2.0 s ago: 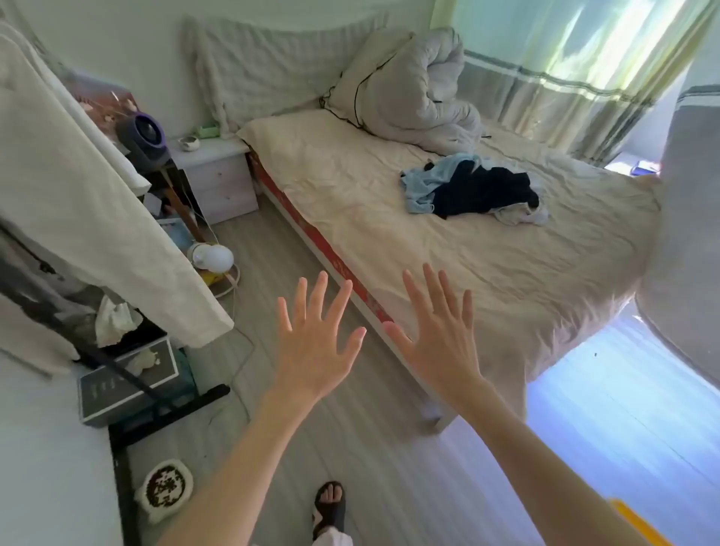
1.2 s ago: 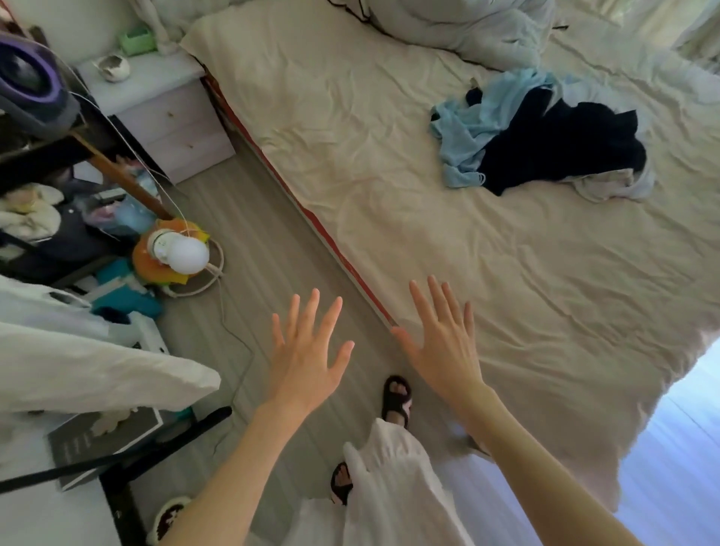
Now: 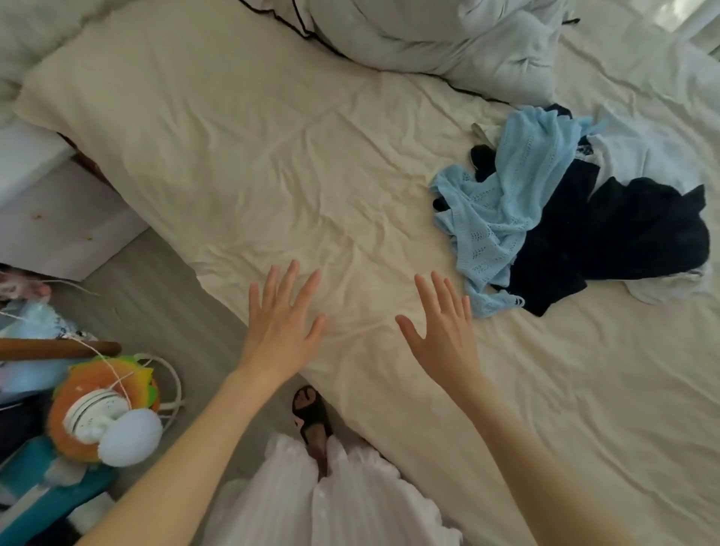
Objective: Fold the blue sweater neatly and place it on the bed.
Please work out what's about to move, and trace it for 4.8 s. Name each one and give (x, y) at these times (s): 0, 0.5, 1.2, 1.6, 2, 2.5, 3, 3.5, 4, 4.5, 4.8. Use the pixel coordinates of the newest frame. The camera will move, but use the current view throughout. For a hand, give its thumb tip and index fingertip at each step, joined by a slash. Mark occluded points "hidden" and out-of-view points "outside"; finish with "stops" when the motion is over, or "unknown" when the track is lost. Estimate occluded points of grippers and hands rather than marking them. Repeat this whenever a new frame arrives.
light blue knit sweater: (509, 200) (509, 200) (486, 200) (467, 195) (393, 230) (366, 151) (381, 160) (373, 163) (367, 163) (412, 209) (409, 220)
left hand: (324, 311)/(313, 264) (392, 297)/(395, 271) (402, 272)/(409, 241) (414, 238)/(419, 225) (296, 116)/(307, 114) outside (136, 37)/(143, 32) outside unknown
right hand: (399, 315)/(419, 274) (461, 255)/(480, 247) (451, 256)/(450, 260) (417, 228)/(409, 234) (449, 124)/(423, 102) outside unknown

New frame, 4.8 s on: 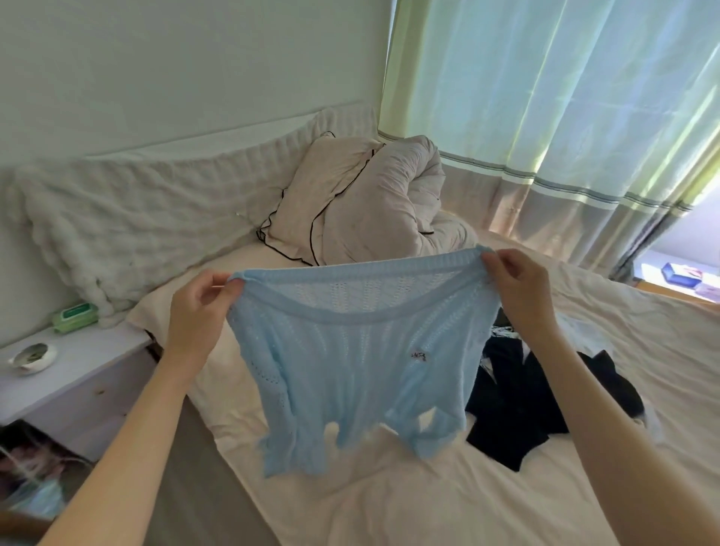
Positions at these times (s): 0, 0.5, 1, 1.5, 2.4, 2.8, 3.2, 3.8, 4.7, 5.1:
light blue knit sweater: (354, 360) (352, 443) (353, 494) (351, 388) (352, 414) (350, 421) (349, 424) (351, 428) (346, 412) (334, 401)
left hand: (239, 279)/(242, 283) (207, 352)/(212, 346) (180, 273)/(172, 275) (296, 278)/(288, 280) (295, 444)/(285, 446) (275, 450)/(273, 457) (268, 472)/(265, 479) (264, 504)/(255, 509) (257, 443)/(254, 437) (264, 391)/(262, 393)
right hand: (485, 251)/(481, 266) (525, 326)/(516, 336) (543, 246)/(539, 249) (412, 272)/(414, 280) (403, 448)/(421, 445) (410, 469)/(417, 472) (433, 486)/(435, 493) (460, 512)/(466, 521) (324, 424)/(333, 410) (295, 384)/(305, 373)

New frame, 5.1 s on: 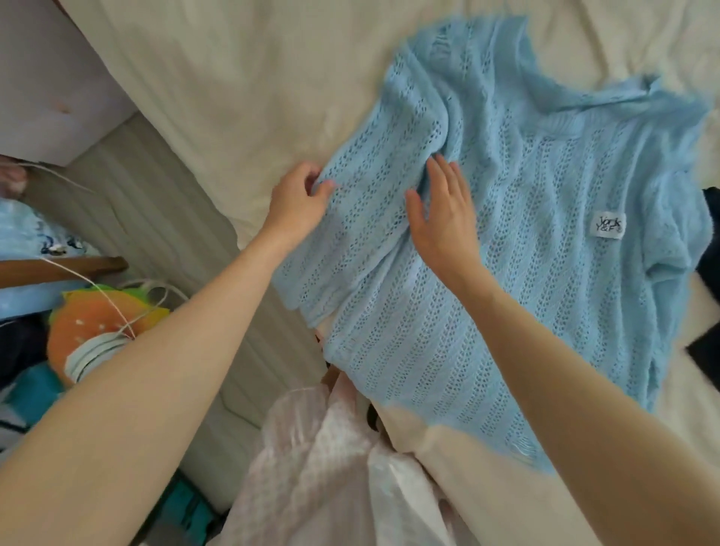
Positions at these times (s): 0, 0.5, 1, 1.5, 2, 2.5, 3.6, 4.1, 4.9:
light blue knit sweater: (501, 253) (504, 236) (507, 235) (509, 265) (500, 279) (481, 263) (523, 281) (520, 274) (540, 275)
left hand: (330, 176)/(327, 178) (310, 87)/(284, 54) (322, 154)/(319, 156) (365, 256)/(363, 261) (260, 232)/(261, 214) (236, 192)/(229, 204) (372, 217)/(365, 208) (523, 347)/(532, 319) (392, 302)/(384, 267)
right hand: (411, 186)/(433, 154) (399, 163)/(410, 135) (392, 215)/(402, 210) (394, 225)/(389, 229) (358, 208)/(354, 167) (323, 191)/(322, 147) (509, 290)/(494, 287) (596, 324)/(572, 332) (639, 340)/(681, 320)

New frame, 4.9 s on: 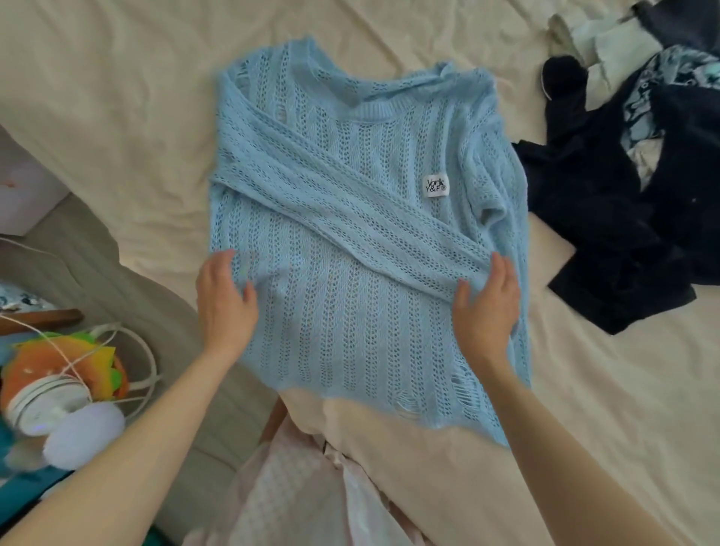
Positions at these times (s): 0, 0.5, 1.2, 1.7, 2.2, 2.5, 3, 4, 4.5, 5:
light blue knit sweater: (366, 236) (367, 244) (358, 255) (354, 287) (365, 288) (368, 274) (375, 255) (376, 255) (368, 256) (376, 253)
left hand: (245, 283)/(232, 253) (241, 320)/(238, 319) (233, 413)/(235, 401) (196, 437)/(198, 426) (244, 422)/(235, 387) (278, 344)/(276, 314) (301, 252)/(308, 211) (249, 237)/(260, 191) (381, 307)/(398, 271) (423, 332)/(431, 305)
right hand: (466, 278)/(499, 254) (407, 371)/(417, 336) (494, 417)/(497, 428) (514, 451)/(524, 441) (468, 411)/(494, 397) (429, 330)/(447, 303) (405, 285)/(409, 260) (401, 241)/(413, 215) (485, 287)/(488, 300) (531, 352)/(532, 363)

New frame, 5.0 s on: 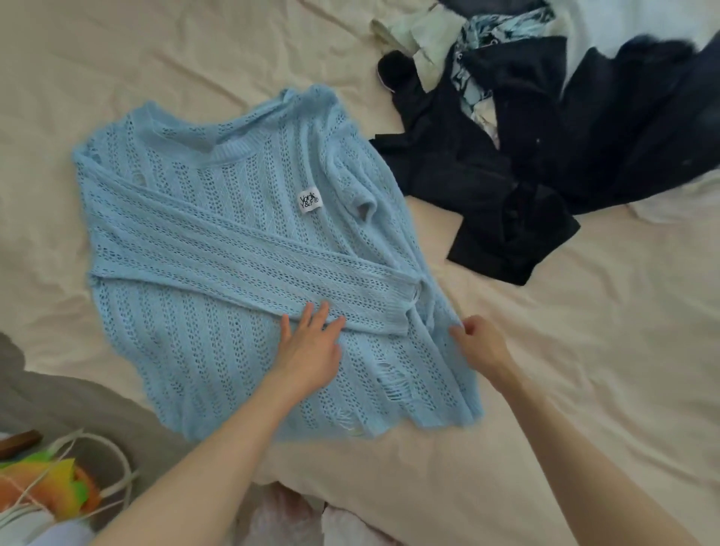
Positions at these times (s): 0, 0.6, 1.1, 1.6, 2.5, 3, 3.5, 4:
light blue knit sweater: (270, 276) (263, 273) (249, 281) (261, 276) (277, 267) (270, 268) (266, 268) (250, 275)
left hand: (337, 339)/(343, 310) (346, 292)/(325, 270) (216, 329)/(224, 328) (248, 233)/(229, 217) (315, 138)/(298, 111) (243, 276)/(233, 267) (218, 296)/(204, 287) (190, 309)/(189, 320)
right hand: (453, 325)/(457, 336) (417, 309)/(404, 314) (328, 260)/(326, 267) (346, 192)/(341, 192) (374, 196)/(374, 194) (295, 303)/(298, 295) (278, 287)/(290, 283) (237, 296)/(231, 311)

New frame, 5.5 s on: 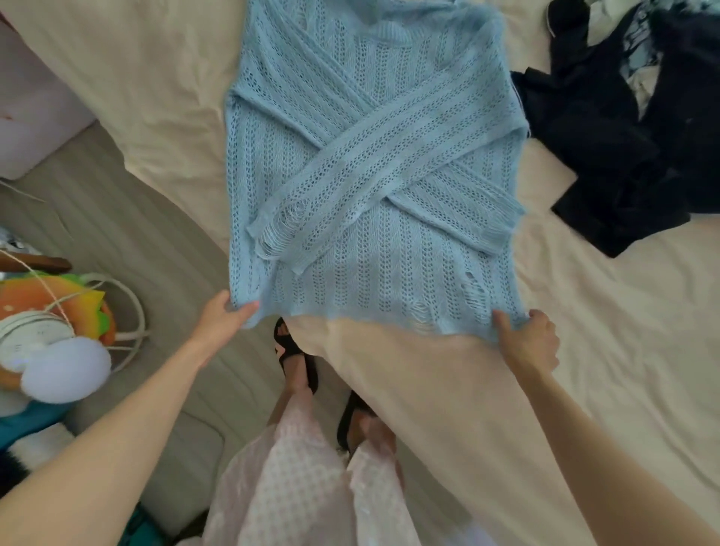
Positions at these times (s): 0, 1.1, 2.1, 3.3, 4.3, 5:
light blue knit sweater: (377, 169) (434, 271) (395, 96) (414, 140) (467, 171) (453, 238)
left hand: (258, 300)/(249, 290) (197, 464)/(204, 441) (231, 30)/(231, 22) (337, 100)/(324, 92) (423, 236)/(456, 203) (406, 285)/(436, 254)
right hand: (497, 311)/(530, 315) (673, 453)/(646, 424) (568, 66)/(554, 81) (521, 197)/(508, 201) (542, 227)/(542, 229) (557, 293)/(548, 291)

